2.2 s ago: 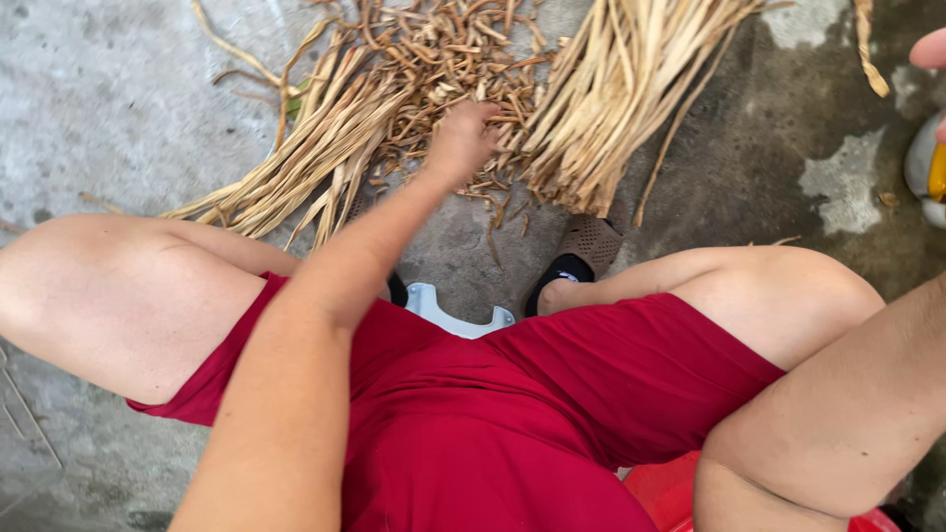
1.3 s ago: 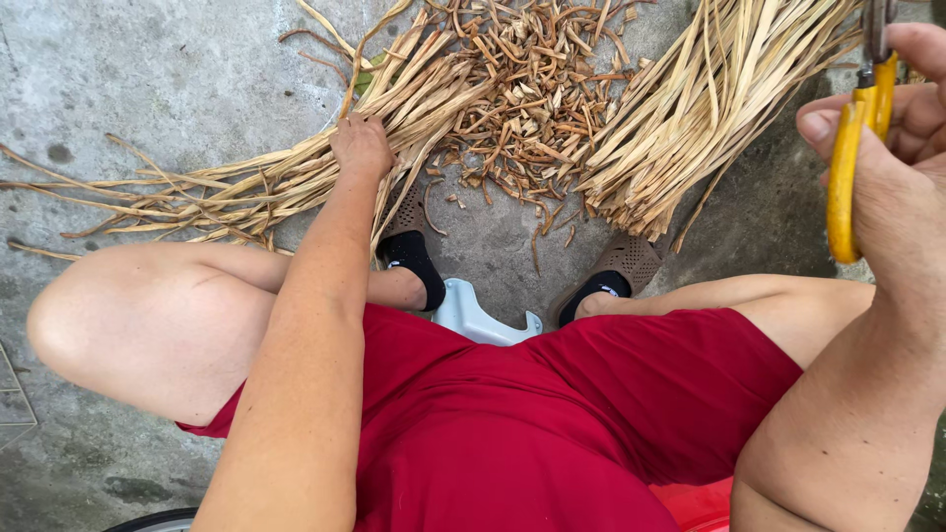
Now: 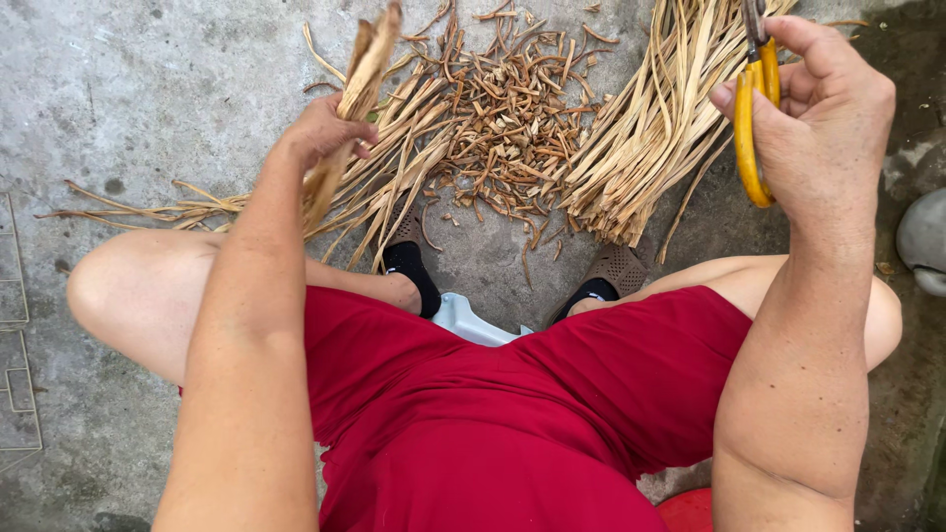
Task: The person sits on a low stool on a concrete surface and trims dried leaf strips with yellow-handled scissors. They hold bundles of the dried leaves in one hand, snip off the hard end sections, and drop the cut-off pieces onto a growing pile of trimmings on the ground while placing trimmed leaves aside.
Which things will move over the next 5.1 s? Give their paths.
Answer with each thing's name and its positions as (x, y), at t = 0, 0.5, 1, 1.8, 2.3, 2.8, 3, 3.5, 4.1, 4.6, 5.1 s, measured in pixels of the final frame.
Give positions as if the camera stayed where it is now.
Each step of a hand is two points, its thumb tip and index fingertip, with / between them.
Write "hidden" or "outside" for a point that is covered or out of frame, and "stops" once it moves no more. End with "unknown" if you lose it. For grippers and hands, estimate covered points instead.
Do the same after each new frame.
yellow-handled scissors: (757, 71) (687, 61) (728, 37) (634, 117) (653, 102) (606, 132) (619, 123) (620, 124) (656, 118) (641, 122) (632, 130)
bundle of dried leaf strips: (343, 130) (403, 121) (524, 104) (446, 53) (452, 58) (457, 78) (460, 87) (467, 98) (472, 100) (459, 84) (454, 78)
right hand: (718, 85)/(763, 20) (650, 69)/(672, 8) (665, 43)/outside (581, 160)/(611, 88) (597, 126)/(621, 78) (555, 164)/(583, 96) (565, 160)/(594, 87) (566, 156)/(603, 81) (595, 142)/(626, 94) (581, 156)/(621, 94) (577, 164)/(618, 100)

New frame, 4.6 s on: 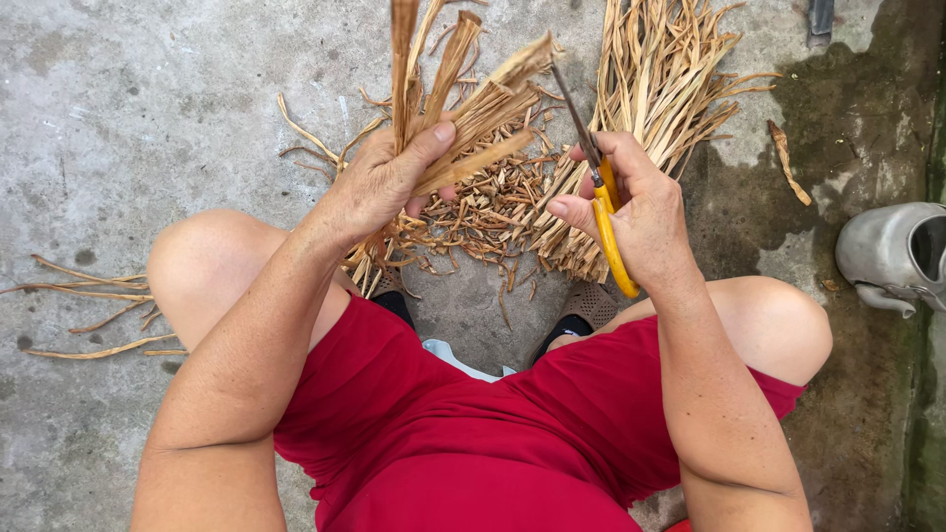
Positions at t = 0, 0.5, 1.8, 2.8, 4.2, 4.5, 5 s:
yellow-handled scissors: (597, 177) (590, 185) (570, 203) (563, 197) (546, 203) stops
bundle of dried leaf strips: (429, 151) (424, 147) (434, 168) (441, 167) (440, 164) (439, 165) (447, 170)
left hand: (446, 122)/(464, 147) (448, 129)/(468, 108) (443, 139)/(476, 135) (453, 147)/(452, 176) (454, 146)/(446, 181) (453, 145)/(442, 182) (461, 159)/(438, 184)
right hand: (546, 210)/(577, 153) (543, 217)/(574, 158) (532, 237)/(552, 177) (522, 231)/(555, 182) (503, 234)/(541, 190) stops

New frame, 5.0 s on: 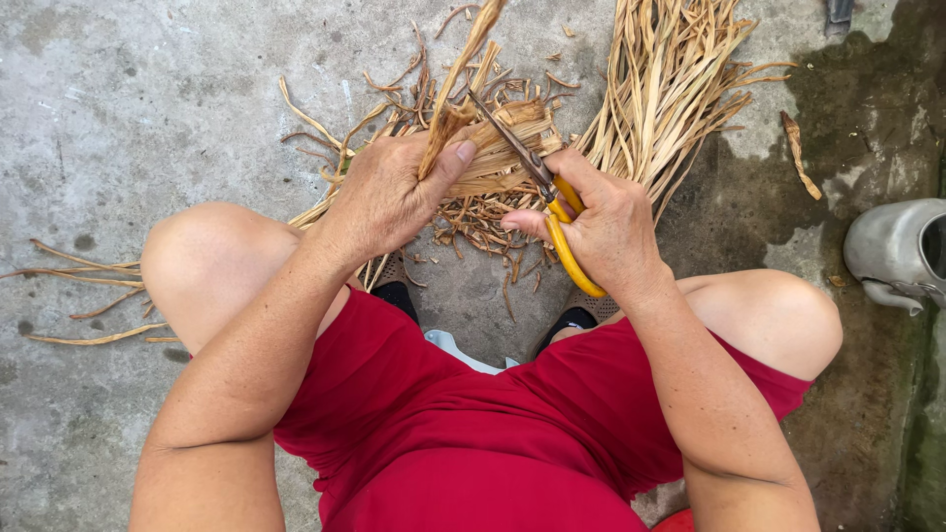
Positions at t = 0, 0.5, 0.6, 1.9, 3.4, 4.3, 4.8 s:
yellow-handled scissors: (550, 195) (593, 164) (596, 172) (669, 126) (666, 120) (542, 177) (587, 156)
bundle of dried leaf strips: (451, 160) (448, 162) (453, 173) (454, 170) (481, 163) (472, 201) (483, 203)
left hand: (466, 148)/(442, 174) (462, 147)/(484, 136) (471, 165)/(498, 152) (486, 172)/(492, 185) (519, 188)/(531, 141) (503, 223)/(513, 210) (506, 240)/(512, 233)
right hand: (502, 227)/(546, 177) (543, 202)/(575, 141) (543, 215)/(572, 142) (606, 135)/(637, 107) (610, 114)/(648, 86) (515, 181)/(541, 128) (546, 156)/(572, 112)

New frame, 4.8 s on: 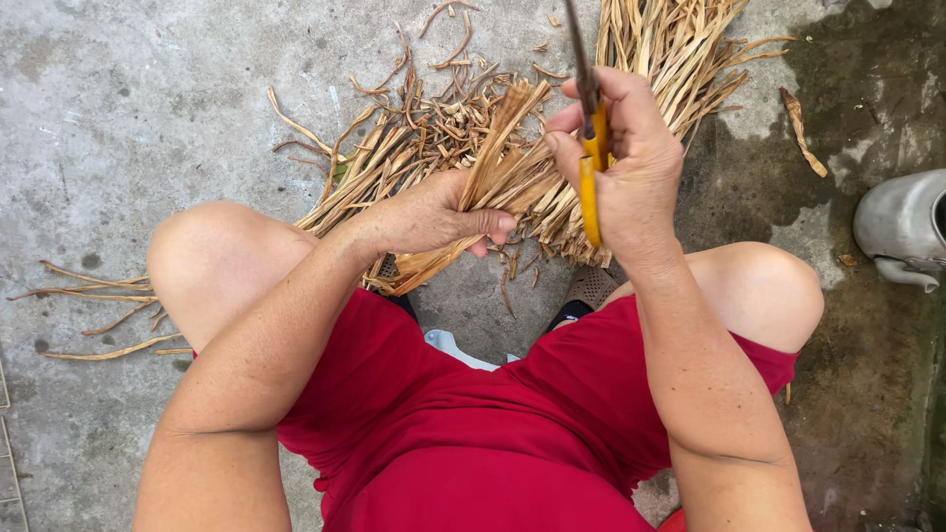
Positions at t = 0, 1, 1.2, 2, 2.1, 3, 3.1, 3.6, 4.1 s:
yellow-handled scissors: (590, 133) (597, 101) (583, 111) (555, 161) (572, 140) (580, 99) (634, 79) (584, 147) (479, 235)
bundle of dried leaf strips: (488, 189) (504, 180) (502, 185) (471, 183) (474, 181) (502, 159) (518, 145) (471, 129) (298, 59)
left hand: (512, 225)/(518, 218) (524, 225)/(528, 165) (539, 231)/(544, 153) (515, 195)/(520, 160) (513, 194)/(521, 157) (533, 166)/(510, 46) (501, 124)/(488, 60) (430, 64)/(461, 55) outside
right hand: (548, 136)/(572, 89) (548, 133)/(595, 47) (541, 141)/(576, 63) (551, 188)/(554, 116) (556, 181)/(562, 110) (532, 109)/(576, 43) (579, 79)/(632, 19) (530, 159)/(575, 118) (465, 253)/(459, 221)

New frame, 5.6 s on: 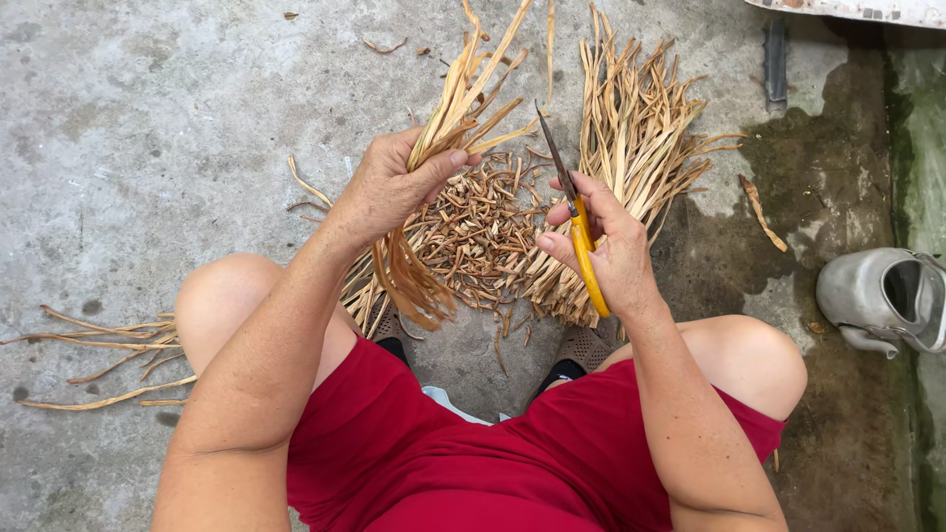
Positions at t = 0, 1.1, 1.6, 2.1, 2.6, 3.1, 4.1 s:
yellow-handled scissors: (575, 210) (536, 226) (537, 230) (533, 231) (538, 235) (533, 235) (530, 238)
bundle of dried leaf strips: (421, 170) (431, 174) (424, 172) (436, 169) (427, 169) (443, 176) (456, 182)
left hand: (463, 155)/(475, 160) (444, 163)/(469, 186) (438, 153)/(443, 202) (448, 160)/(447, 206) (435, 148)/(468, 171) (458, 171)/(453, 214) (464, 192)/(448, 207)
right hand: (538, 241)/(561, 178) (502, 261)/(531, 197) (500, 257)/(535, 196) (496, 259)/(530, 202) (501, 258)/(538, 204) (496, 260)/(532, 205) (495, 265)/(527, 209)

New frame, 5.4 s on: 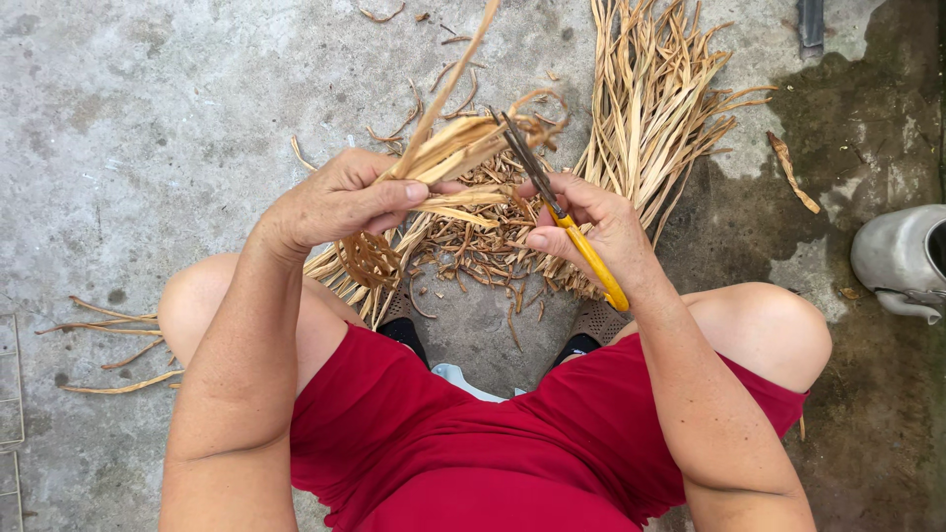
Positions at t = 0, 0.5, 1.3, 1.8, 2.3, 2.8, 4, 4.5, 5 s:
yellow-handled scissors: (559, 213) (572, 203) (555, 207) (563, 216) (564, 205) (523, 246) (502, 249) (503, 236) (522, 222)
bundle of dried leaf strips: (414, 180) (420, 189) (415, 204) (411, 195) (411, 196) (344, 157) (381, 177) (344, 180) (383, 202)
left hand: (423, 187)/(454, 193) (434, 202)/(464, 208) (432, 217)/(461, 221) (427, 206)/(457, 209) (427, 203)/(456, 208) (342, 122)/(385, 121) (394, 160)/(423, 171) (335, 164)/(370, 173) (377, 196)/(407, 212)
right hand: (526, 240)/(527, 192) (532, 229)/(539, 181) (509, 248)/(524, 192) (516, 256)/(530, 196) (524, 225)/(535, 203) (495, 271)/(496, 242) (483, 265)/(481, 253) (493, 255)/(476, 236) (501, 240)/(494, 219)

